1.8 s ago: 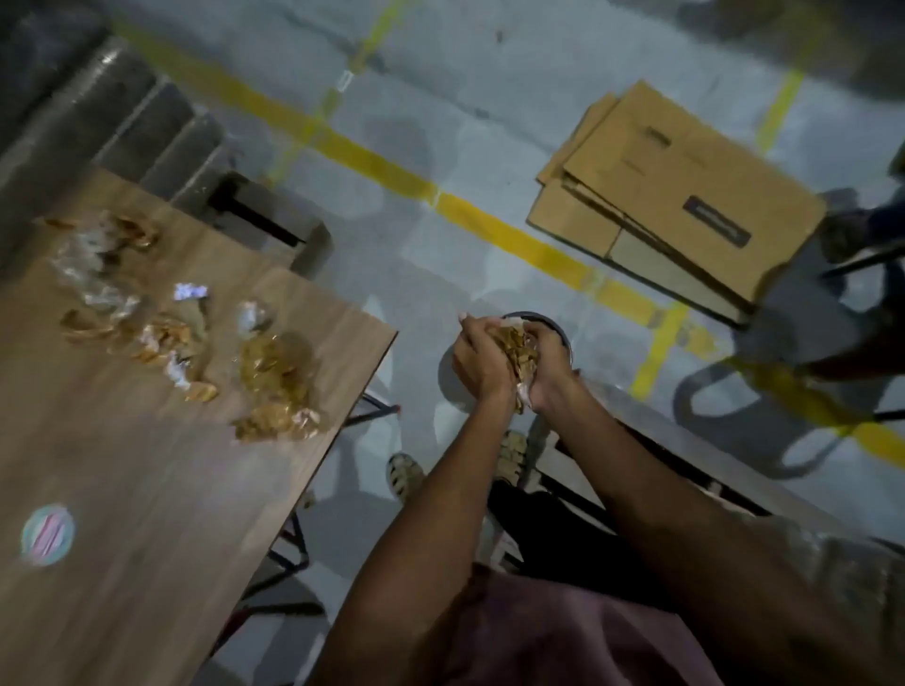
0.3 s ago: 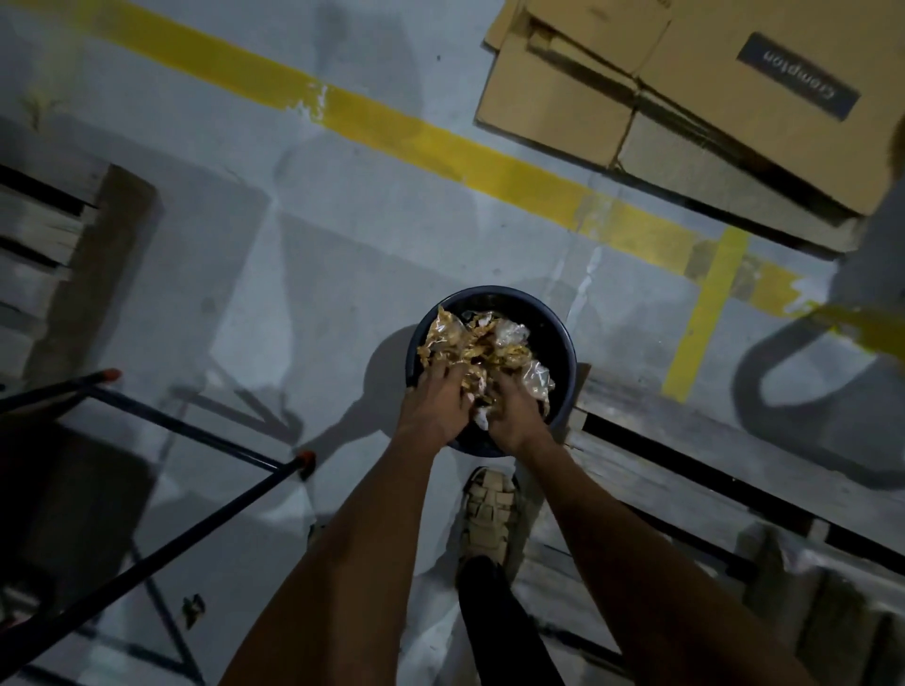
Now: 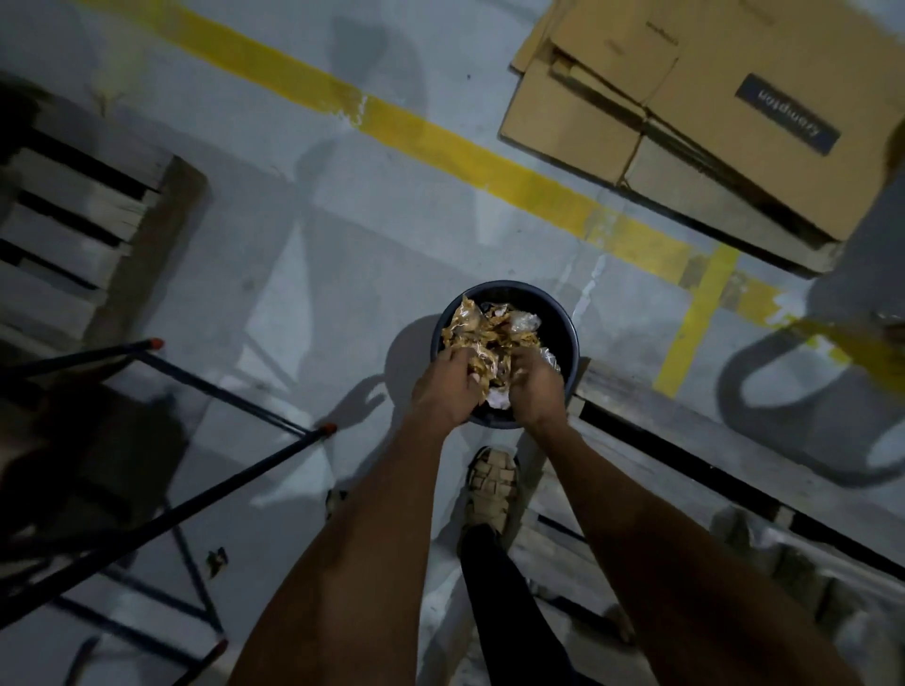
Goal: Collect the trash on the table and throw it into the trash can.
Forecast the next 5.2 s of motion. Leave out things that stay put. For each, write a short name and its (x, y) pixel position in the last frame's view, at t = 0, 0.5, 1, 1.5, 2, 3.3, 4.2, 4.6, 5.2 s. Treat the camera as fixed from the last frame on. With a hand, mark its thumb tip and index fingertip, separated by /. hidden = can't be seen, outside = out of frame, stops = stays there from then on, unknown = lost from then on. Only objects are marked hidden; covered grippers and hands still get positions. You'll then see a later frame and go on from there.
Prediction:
left hand: (471, 375)/(469, 352) (305, 589)/(338, 539) unknown
right hand: (520, 390)/(512, 359) (400, 512)/(407, 463) unknown

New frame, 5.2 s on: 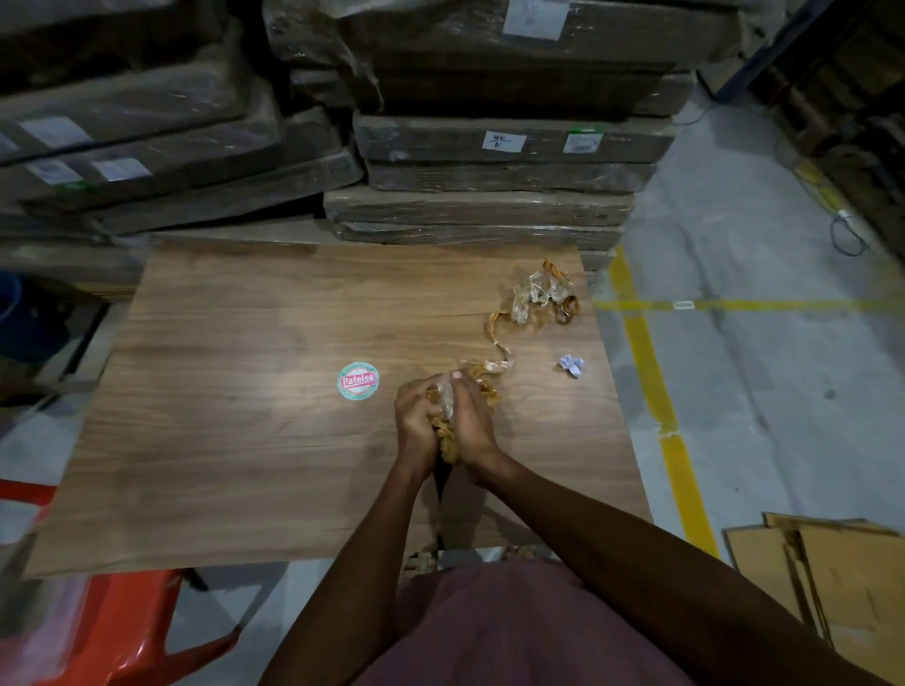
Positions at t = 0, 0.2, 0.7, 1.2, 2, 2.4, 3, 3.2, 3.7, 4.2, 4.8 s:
crumpled yellow-brown and clear tape bundle: (445, 413) (437, 414) (429, 365) (459, 400) (698, 534) (802, 673) (682, 661) (651, 642) (624, 639) (626, 624) (626, 624)
left hand: (441, 409)/(450, 381) (437, 401)/(447, 387) (377, 325)/(409, 316) (445, 355)/(490, 360) (737, 493)/(742, 505) (868, 651)/outside (710, 635)/(689, 657) (682, 607)/(654, 608) (650, 599)/(638, 598) (694, 643)/(685, 636) (660, 604)/(650, 597)
right hand: (455, 376)/(439, 381) (443, 365)/(436, 376) (448, 325)/(474, 309) (475, 360)/(456, 369) (800, 541)/(756, 570) outside (745, 679)/(733, 671) (700, 647)/(680, 639) (681, 653)/(663, 640) (678, 649)/(670, 650) (691, 656)/(691, 658)

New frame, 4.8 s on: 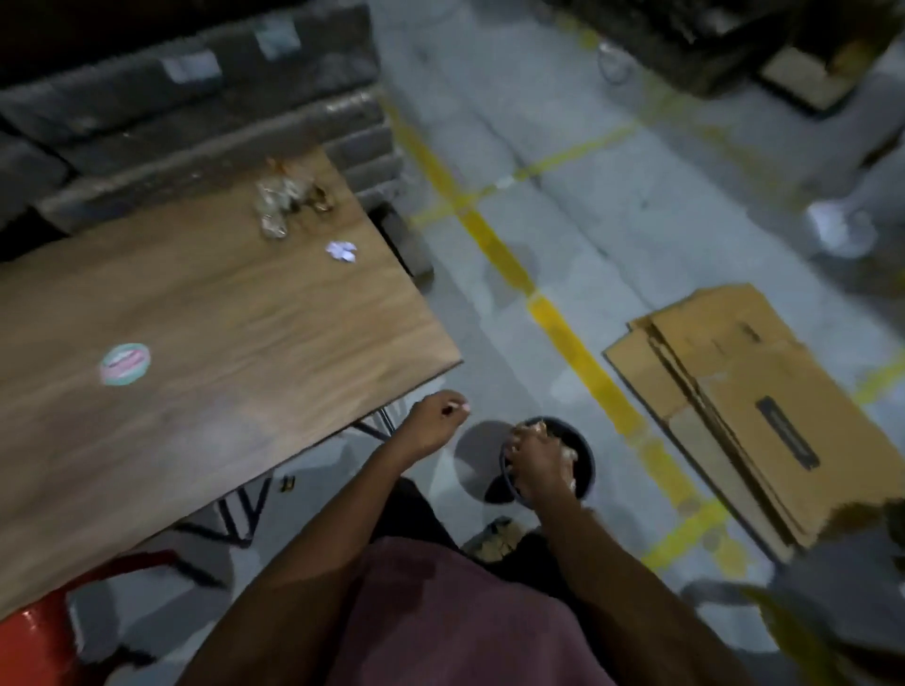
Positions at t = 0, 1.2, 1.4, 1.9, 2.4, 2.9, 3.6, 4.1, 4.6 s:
crumpled clear and orange tape: (288, 199) (288, 199) (288, 199) (301, 193) (294, 209) (221, 272) (250, 240) (540, 325) (607, 417)
left hand: (468, 405)/(467, 406) (235, 234)/(237, 235) (250, 215)/(233, 194) (304, 212)/(291, 190) (286, 208)/(281, 203) (191, 273)/(221, 267) (217, 210)/(288, 223) (522, 300)/(524, 298) (616, 386)/(602, 397)
right hand: (521, 435)/(517, 436) (295, 252)/(309, 248) (314, 264)/(331, 249) (329, 237)/(323, 233) (304, 198)/(298, 201) (224, 252)/(231, 253) (287, 231)/(283, 217) (566, 325)/(574, 323) (626, 412)/(627, 419)

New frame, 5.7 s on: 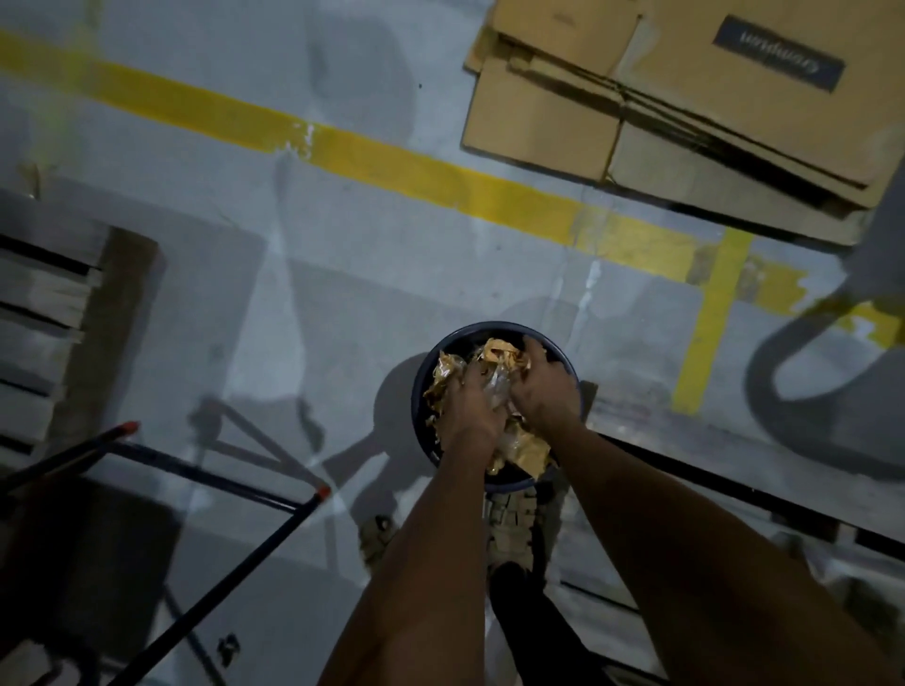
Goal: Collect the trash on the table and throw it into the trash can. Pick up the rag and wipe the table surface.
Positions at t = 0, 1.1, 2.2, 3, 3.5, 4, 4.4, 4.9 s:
crumpled clear and orange tape: (499, 373) (512, 395) stops

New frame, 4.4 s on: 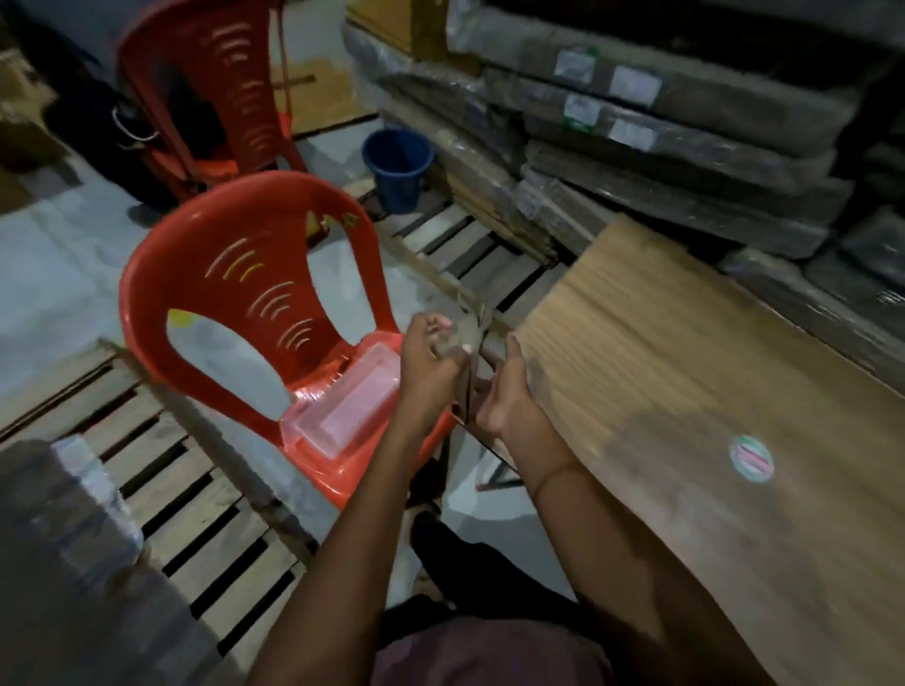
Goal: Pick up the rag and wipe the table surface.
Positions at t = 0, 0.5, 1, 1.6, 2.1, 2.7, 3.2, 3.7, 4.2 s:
grey-beige rag: (465, 339) (623, 408) (693, 370) (659, 352) (654, 287) (665, 247) (648, 238) (634, 267) (604, 299)
left hand: (464, 351)/(447, 321) (550, 387)/(580, 373) (655, 380)/(648, 353) (661, 376)/(669, 359) (655, 308)/(662, 290) (666, 268)/(673, 253) (652, 258)/(655, 239) (642, 290)/(642, 269) (612, 326)/(619, 303)
right hand: (503, 333)/(468, 346) (617, 405)/(622, 383) (730, 403)/(753, 411) (697, 408)/(726, 413) (690, 365)/(715, 359) (686, 366)/(715, 363) (689, 365)/(716, 363) (690, 363)/(719, 362) (663, 395)/(691, 396)

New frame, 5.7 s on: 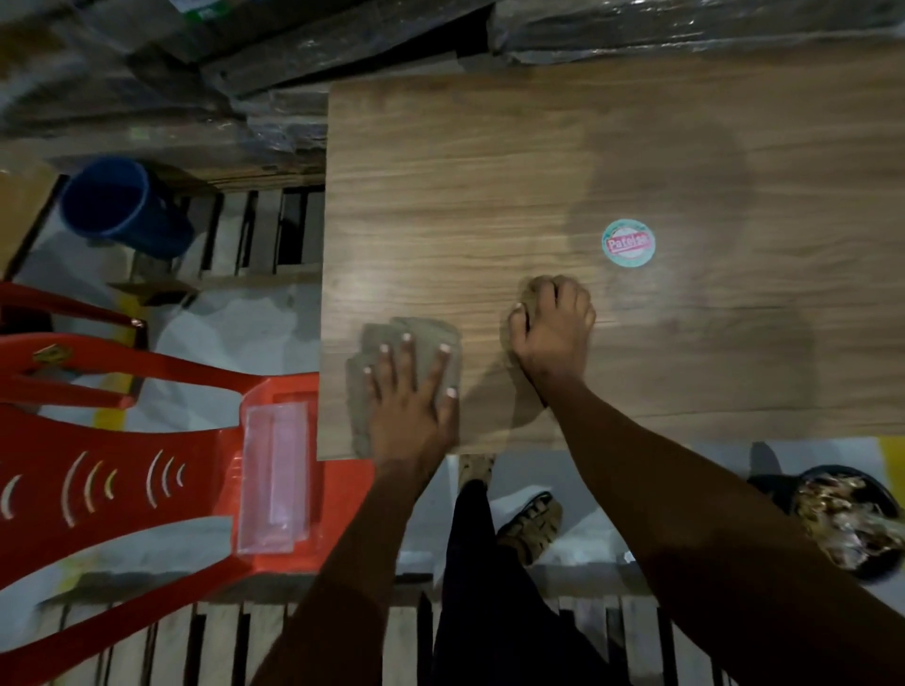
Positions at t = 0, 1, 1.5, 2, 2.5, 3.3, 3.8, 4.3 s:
grey-beige rag: (404, 385) (503, 372) (480, 386) (484, 346) (485, 301) (495, 223) (451, 179) (467, 129)
left hand: (444, 389)/(433, 345) (439, 352)/(439, 320) (401, 330)/(386, 299) (387, 297)/(379, 280) (404, 255)/(387, 266) (399, 204)/(381, 176) stops
right hand: (522, 311)/(539, 293) (508, 375)/(524, 351) (456, 385)/(473, 342) (463, 345)/(497, 307) (462, 290)/(501, 263) (475, 203)/(502, 179) (425, 175)/(437, 142) (445, 111)/(469, 89)

